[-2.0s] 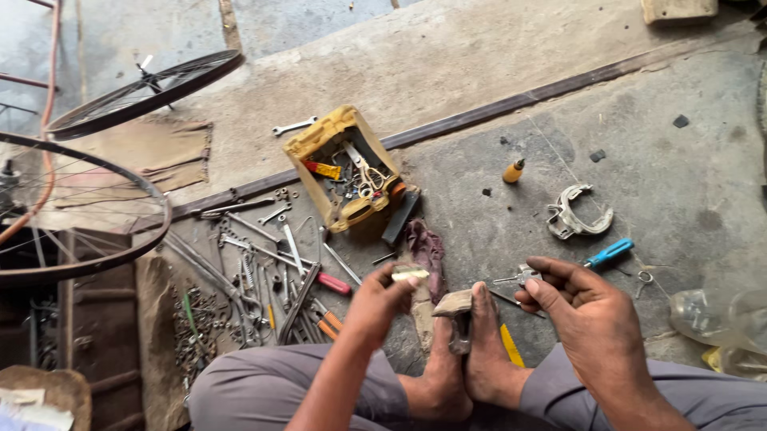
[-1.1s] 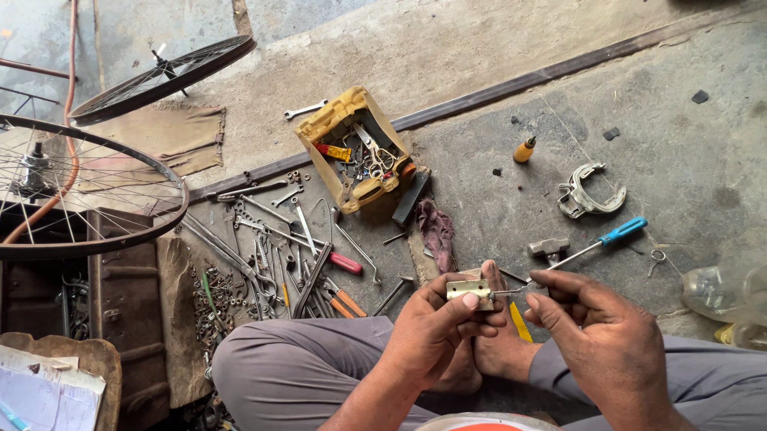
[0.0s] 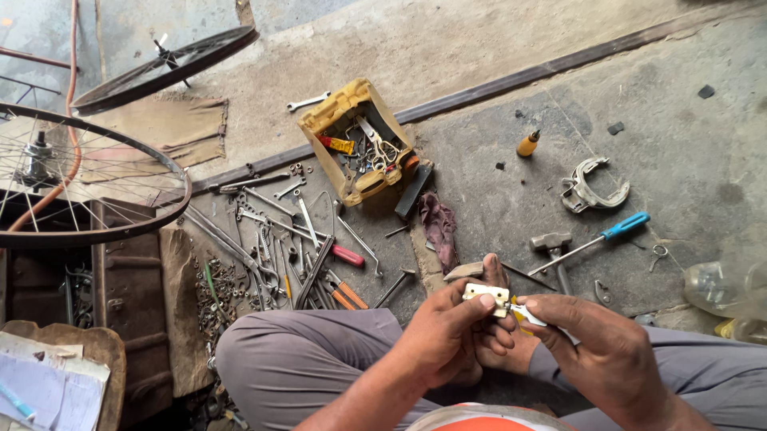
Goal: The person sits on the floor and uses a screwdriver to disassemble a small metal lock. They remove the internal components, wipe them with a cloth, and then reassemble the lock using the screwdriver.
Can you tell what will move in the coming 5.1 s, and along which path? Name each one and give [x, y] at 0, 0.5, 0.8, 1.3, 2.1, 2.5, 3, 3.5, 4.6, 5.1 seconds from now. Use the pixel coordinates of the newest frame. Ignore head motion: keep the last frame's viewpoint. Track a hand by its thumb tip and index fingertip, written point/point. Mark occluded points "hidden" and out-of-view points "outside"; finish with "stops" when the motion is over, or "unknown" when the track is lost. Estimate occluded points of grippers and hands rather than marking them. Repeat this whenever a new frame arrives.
small brass lock: [487, 299] [481, 298] [485, 300] [488, 301] [491, 304] [498, 316] [499, 322] [502, 331] [503, 336] [502, 329]
silver key: [526, 314] [527, 309] [524, 311] [518, 311] [526, 312] [528, 322] [532, 329] [542, 338] [537, 348] [532, 339]
left hand: [486, 297]/[497, 295] [485, 300]/[492, 285] [491, 305]/[497, 296] [495, 308]/[498, 304] [482, 298]/[503, 279] [500, 332]/[503, 313] [503, 352]/[510, 329] [476, 324]/[516, 341] [501, 350]/[510, 349] [501, 345]/[508, 342]
right hand: [534, 329]/[533, 305] [539, 321]/[539, 291] [535, 311]/[533, 340] [527, 313]/[520, 341] [529, 327]/[535, 301] [542, 315]/[548, 344] [547, 323]/[543, 362] [539, 349]/[552, 354] [539, 353]/[535, 347] [542, 329]/[527, 364]

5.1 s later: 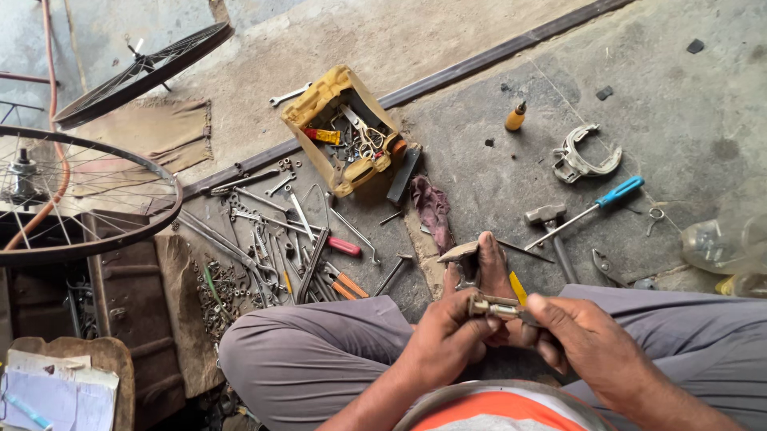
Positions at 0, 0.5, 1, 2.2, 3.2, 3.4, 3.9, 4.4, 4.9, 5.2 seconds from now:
small brass lock: [495, 308] [489, 314] [495, 343] [427, 253] [456, 275] [459, 278] [460, 278] [460, 275] stops
silver key: [526, 315] [523, 328] [533, 349] [452, 245] hidden hidden hidden hidden hidden hidden
amber oil bottle with green nozzle: [514, 119] [514, 119] [514, 119] [520, 117] [521, 286] [519, 290] [522, 294] [522, 293] [504, 292] [502, 298]
left hand: [494, 323]/[502, 320] [492, 325]/[500, 328] [484, 342]/[505, 329] [417, 254]/[424, 244] [451, 287]/[454, 270] stops
right hand: [535, 304]/[523, 340] [531, 345]/[523, 322] [547, 348]/[546, 349] [511, 141]/[517, 114] [544, 289]/[551, 246] [542, 291]/[548, 248] [548, 292]/[559, 251] [545, 288]/[559, 248] [525, 289]/[540, 250] [525, 294]/[541, 252]

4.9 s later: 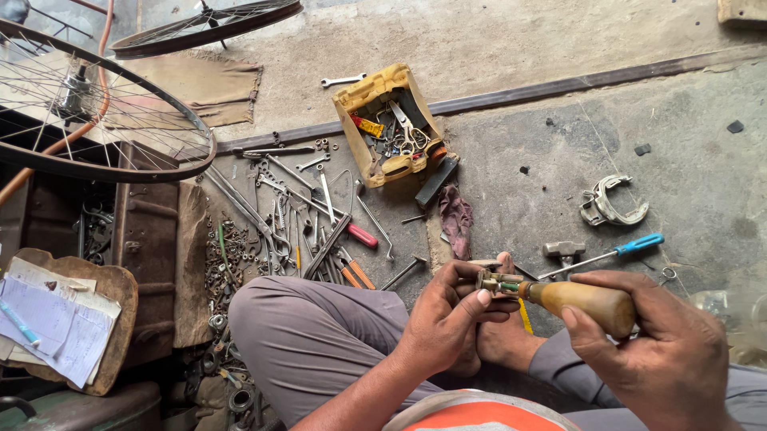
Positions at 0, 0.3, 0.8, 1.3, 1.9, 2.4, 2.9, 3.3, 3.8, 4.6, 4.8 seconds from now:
small brass lock: [499, 284] [500, 285] [498, 285] [501, 287] [500, 290] [502, 290] [503, 291] [502, 293] [510, 294] [481, 271] [495, 278]
silver key: hidden hidden hidden hidden hidden hidden [518, 312] [517, 313] [548, 309] [512, 281] [523, 284]
amber oil bottle with green nozzle: [582, 304] [583, 309] [583, 311] [583, 306] [585, 306] [591, 308] [576, 307] [573, 308] [655, 241] [585, 186] [585, 186]
left hand: [484, 294]/[487, 275] [486, 294]/[489, 279] [487, 294]/[486, 282] [489, 293]/[489, 283] [488, 299]/[489, 278] [489, 299]/[493, 276] [489, 299]/[498, 281] [489, 299]/[499, 283] [488, 297]/[493, 278] [469, 282]/[473, 256] [489, 296]/[496, 268]
right hand: [567, 313]/[587, 279] [565, 317]/[589, 281] [565, 322]/[588, 286] [566, 315]/[589, 281] [567, 316]/[588, 284] [572, 316]/[593, 282] [558, 317]/[576, 283] [556, 315]/[577, 282] [664, 260]/[661, 234] [512, 285]/[515, 290] [526, 290]/[523, 299]

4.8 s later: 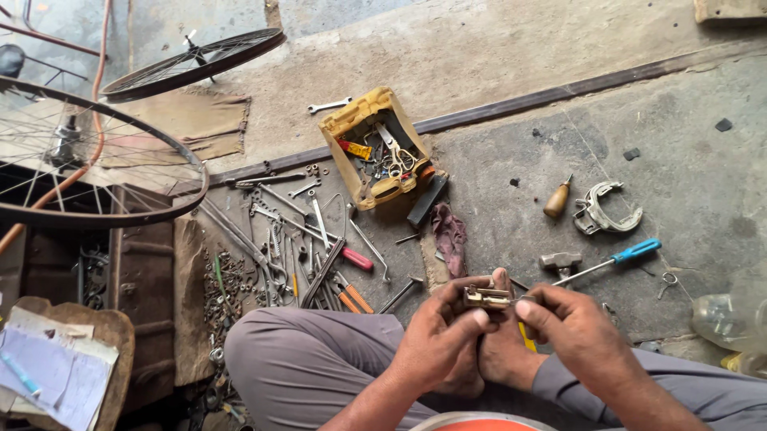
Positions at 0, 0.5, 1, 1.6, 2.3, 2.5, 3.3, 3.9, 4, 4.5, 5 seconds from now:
small brass lock: [487, 298] [489, 330] [495, 347] [504, 338] [508, 360] [511, 364] [514, 376] [520, 391] [519, 391] [521, 395] [521, 397]
silver key: [516, 302] [525, 335] [530, 355] [533, 348] [537, 372] [538, 377] [538, 384] [552, 396] [548, 401] [550, 406] [552, 412]
left hand: [482, 318]/[487, 288] [489, 348]/[494, 330] [484, 353]/[497, 338] [494, 352]/[492, 321] [490, 370]/[486, 357] [489, 373]/[490, 358] [500, 383]/[496, 368] [511, 405]/[500, 388] [508, 408]/[493, 388] [509, 413]/[494, 394] [509, 417]/[491, 393]
right hand: [519, 308]/[518, 317] [532, 341]/[535, 329] [540, 341]/[536, 372] [537, 351]/[545, 354] [538, 380]/[537, 356] [541, 381]/[541, 364] [549, 387]/[547, 387] [547, 405]/[549, 389] [547, 409]/[549, 385] [550, 408]/[551, 385] [550, 419]/[558, 394]

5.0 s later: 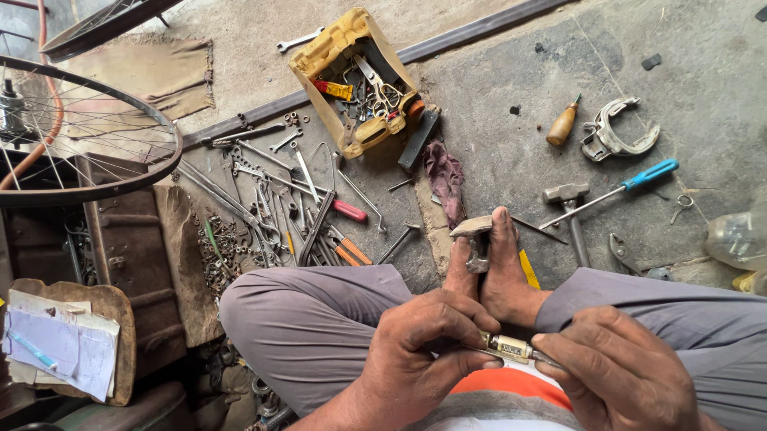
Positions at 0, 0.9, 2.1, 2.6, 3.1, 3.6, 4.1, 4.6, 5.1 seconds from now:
small brass lock: [508, 348] [515, 350] [513, 353] [511, 354] [515, 361] [518, 365] [518, 364] [524, 364] [509, 349]
silver key: [543, 358] [556, 356] hidden [546, 367] [546, 370] [547, 372] [551, 372] [551, 370] [545, 357]
left hand: [496, 369]/[477, 347] [498, 366]/[490, 351] [505, 369]/[495, 355] [496, 369]/[480, 355] [504, 369]/[485, 360] [501, 370]/[485, 363] [500, 370]/[482, 363] [511, 376]/[492, 366] [490, 352]/[488, 338]
right hand: [541, 365]/[549, 340] [564, 361]/[558, 335] [540, 370]/[546, 350] [559, 385]/[557, 354] [559, 373]/[575, 374] [558, 373]/[579, 382] [550, 382]/[566, 365] [561, 367]/[580, 379] [544, 365]/[555, 351]

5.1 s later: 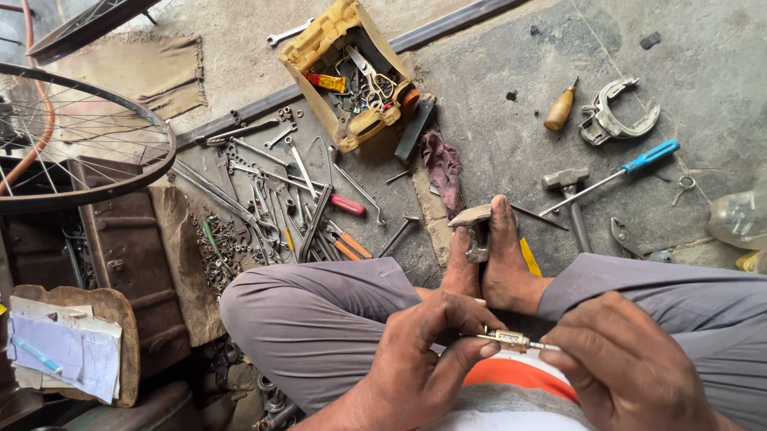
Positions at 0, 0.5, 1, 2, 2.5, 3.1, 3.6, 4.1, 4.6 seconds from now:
small brass lock: [507, 340] [510, 341] [497, 353] [496, 354] [497, 353] [499, 358] [498, 342] [495, 333] [506, 333]
silver key: [544, 346] [549, 343] [533, 353] [528, 356] [533, 356] [537, 356] [535, 346] [531, 333] [542, 337]
left hand: [488, 343]/[486, 330] [498, 353]/[494, 326] [516, 372]/[518, 350] [516, 375]/[514, 356] [514, 374]/[512, 353] [512, 378]/[516, 361] [515, 358]/[514, 346] [508, 345]/[506, 335] [530, 348]/[523, 337]
right hand: [543, 354]/[554, 340] [549, 354]/[558, 342] [538, 366]/[545, 358] [534, 371]/[549, 362] [549, 371]/[562, 366] [564, 386]/[571, 373] [552, 365]/[563, 359] [557, 356]/[558, 344] [561, 352]/[562, 344]

